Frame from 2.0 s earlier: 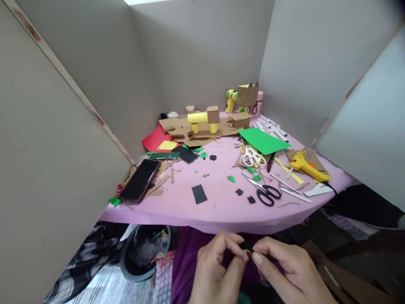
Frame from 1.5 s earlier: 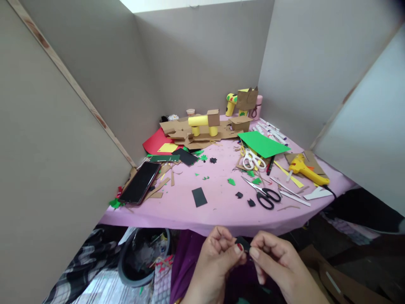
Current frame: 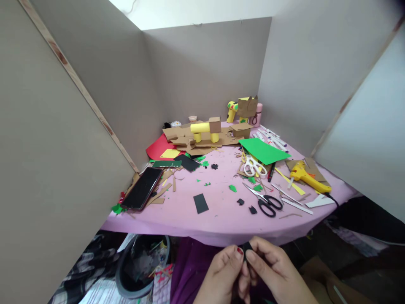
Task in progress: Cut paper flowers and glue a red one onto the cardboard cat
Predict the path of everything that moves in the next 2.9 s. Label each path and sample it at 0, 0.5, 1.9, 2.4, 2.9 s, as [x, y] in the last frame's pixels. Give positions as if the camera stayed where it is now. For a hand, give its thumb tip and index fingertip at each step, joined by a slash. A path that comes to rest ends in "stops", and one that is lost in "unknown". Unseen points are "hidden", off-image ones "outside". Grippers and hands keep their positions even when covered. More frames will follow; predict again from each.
small black paper piece: [245, 249] [244, 250] [248, 266] [247, 258] hidden
left hand: [242, 249]/[247, 275] [244, 254]/[246, 277] [246, 261]/[249, 291] [245, 256]/[244, 284] [244, 266]/[246, 291]
right hand: [247, 252]/[250, 273] [246, 253]/[248, 273] [244, 252]/[251, 272] [243, 259]/[246, 272] [240, 262]/[249, 274]

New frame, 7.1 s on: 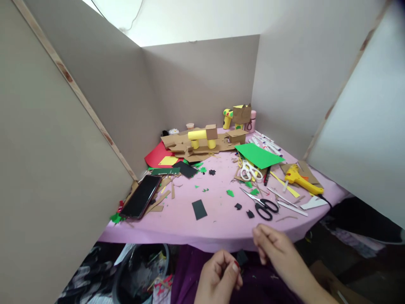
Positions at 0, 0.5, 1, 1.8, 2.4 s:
small black paper piece: [242, 258] [232, 245] [231, 243] [239, 260] [237, 252]
black-handled scissors: [260, 203] [258, 203] [257, 225] [242, 238] [241, 240]
left hand: [241, 261]/[238, 275] [231, 248]/[231, 263] [231, 246]/[230, 261] [240, 257]/[238, 266] [240, 255]/[238, 265]
right hand: [253, 228]/[260, 251] [264, 209]/[258, 203] [264, 226]/[251, 222] [233, 256]/[238, 231] [233, 254]/[237, 232]

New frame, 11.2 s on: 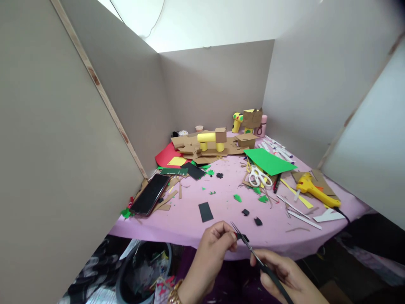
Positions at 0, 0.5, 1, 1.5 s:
small black paper piece: [242, 238] [249, 221] [245, 221] [250, 219]
black-handled scissors: hidden [265, 241] [264, 238] [265, 217]
left hand: [235, 236]/[237, 242] [243, 220]/[243, 221] [242, 218]/[243, 220] [251, 222]/[248, 227]

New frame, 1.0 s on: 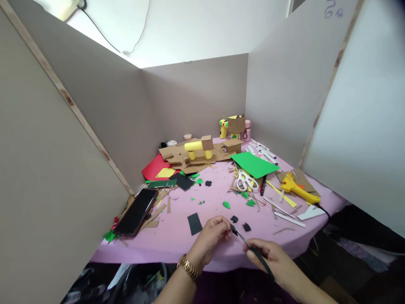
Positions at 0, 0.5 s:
black-handled scissors: [251, 247] [250, 225]
left hand: [230, 229]/[231, 230] [237, 232]/[234, 238]
right hand: [243, 253]/[248, 259] [237, 232]/[242, 219]

